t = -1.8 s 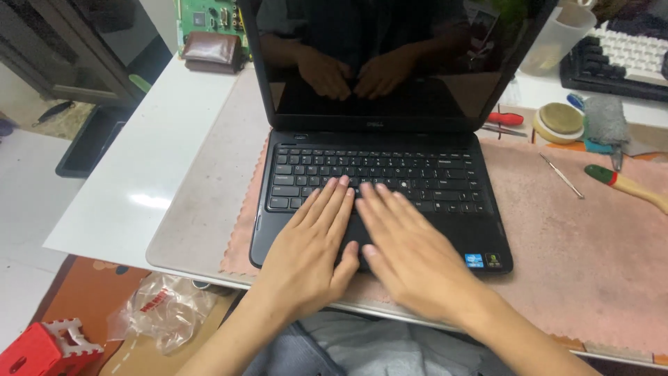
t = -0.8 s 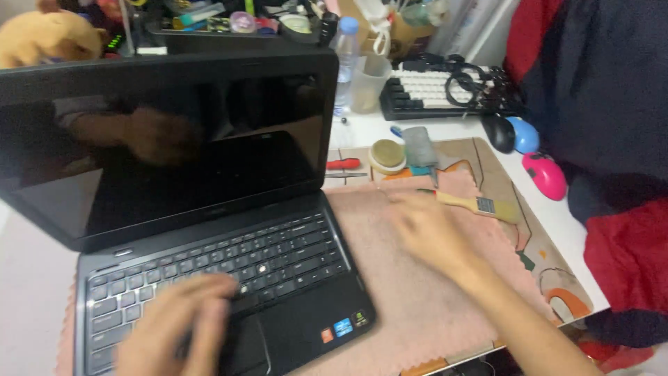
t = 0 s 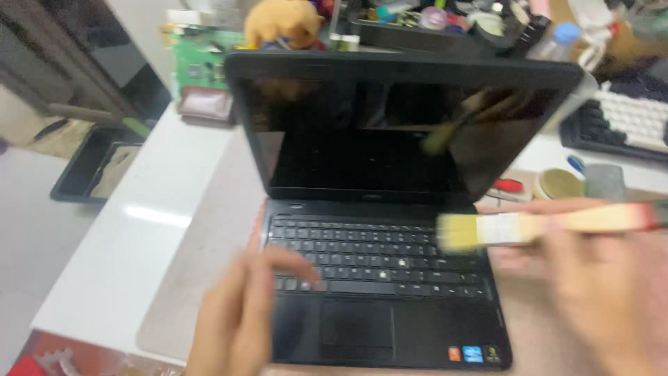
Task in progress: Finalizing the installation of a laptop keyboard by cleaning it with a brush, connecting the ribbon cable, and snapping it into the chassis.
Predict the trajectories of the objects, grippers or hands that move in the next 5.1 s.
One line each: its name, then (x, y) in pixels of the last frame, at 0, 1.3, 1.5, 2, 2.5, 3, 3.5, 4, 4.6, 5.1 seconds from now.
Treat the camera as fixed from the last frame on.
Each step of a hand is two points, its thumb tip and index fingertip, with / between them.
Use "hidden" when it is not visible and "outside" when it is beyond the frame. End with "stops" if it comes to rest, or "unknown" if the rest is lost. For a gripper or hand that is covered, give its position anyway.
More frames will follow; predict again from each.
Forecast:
wooden paintbrush with green-tipped handle: (553, 223) (358, 205) (318, 208) (584, 222) (361, 226) (502, 238) (524, 257) (312, 303) (434, 313) outside
left hand: (278, 284)/(309, 289) (238, 220)/(256, 185) (247, 221)/(256, 185) (251, 223)/(259, 187) (236, 227)/(247, 182) (236, 227)/(249, 183) (234, 227)/(251, 182) (216, 235)/(237, 187) (218, 220)/(242, 177) (225, 220)/(246, 178)
right hand: (543, 218)/(527, 213) (349, 202)/(355, 201) (316, 205)/(320, 205) (550, 220)/(552, 221) (356, 225)/(360, 218) (472, 235)/(477, 232) (514, 259)/(517, 260) (313, 300)/(313, 297) (414, 314)/(415, 297) outside

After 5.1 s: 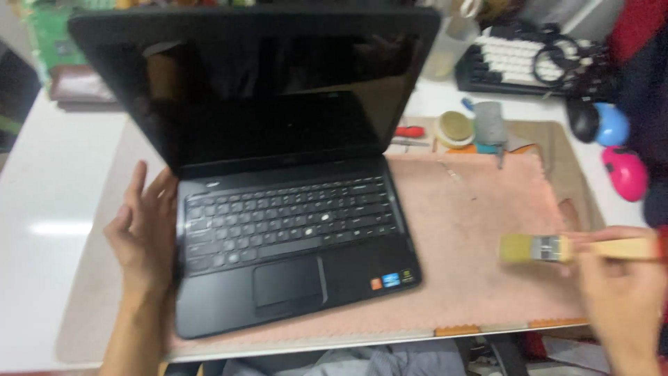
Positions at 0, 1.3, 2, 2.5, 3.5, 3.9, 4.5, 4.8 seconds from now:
black Dell laptop: (284, 169) (333, 165) (330, 169) (324, 171) (348, 171) (355, 169) (356, 216) (362, 237)
wooden paintbrush with green-tipped handle: (595, 249) (473, 236) (519, 202) (555, 200) (540, 203) stops
left hand: (124, 210)/(144, 164) (204, 142)/(210, 172) (210, 156)/(222, 180) (211, 156)/(224, 183) (222, 149)/(229, 132) (191, 75)/(192, 44) (201, 152)/(195, 142) (229, 331)/(232, 320)
right hand: (566, 244)/(580, 239) (458, 211)/(441, 207) (518, 204)/(512, 201) (549, 189)/(551, 187) (502, 182)/(502, 165) (506, 92)/(553, 41) (539, 163)/(530, 153) (506, 311)/(497, 287)

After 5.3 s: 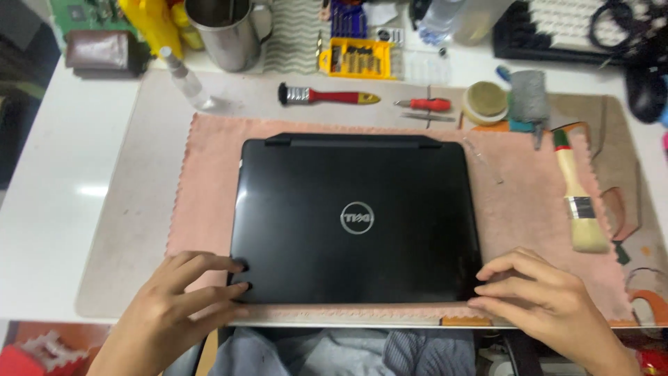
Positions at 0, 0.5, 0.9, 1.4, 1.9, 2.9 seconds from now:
left hand: (245, 308)/(246, 290) (219, 203)/(223, 162) (212, 206)/(228, 147) (300, 206)/(298, 167) (358, 202)/(357, 206) (354, 200)/(352, 195)
right hand: (479, 300)/(478, 296) (473, 199)/(475, 165) (485, 195)/(474, 162) (434, 197)/(447, 172) (402, 163)/(427, 202) (387, 190)/(387, 180)

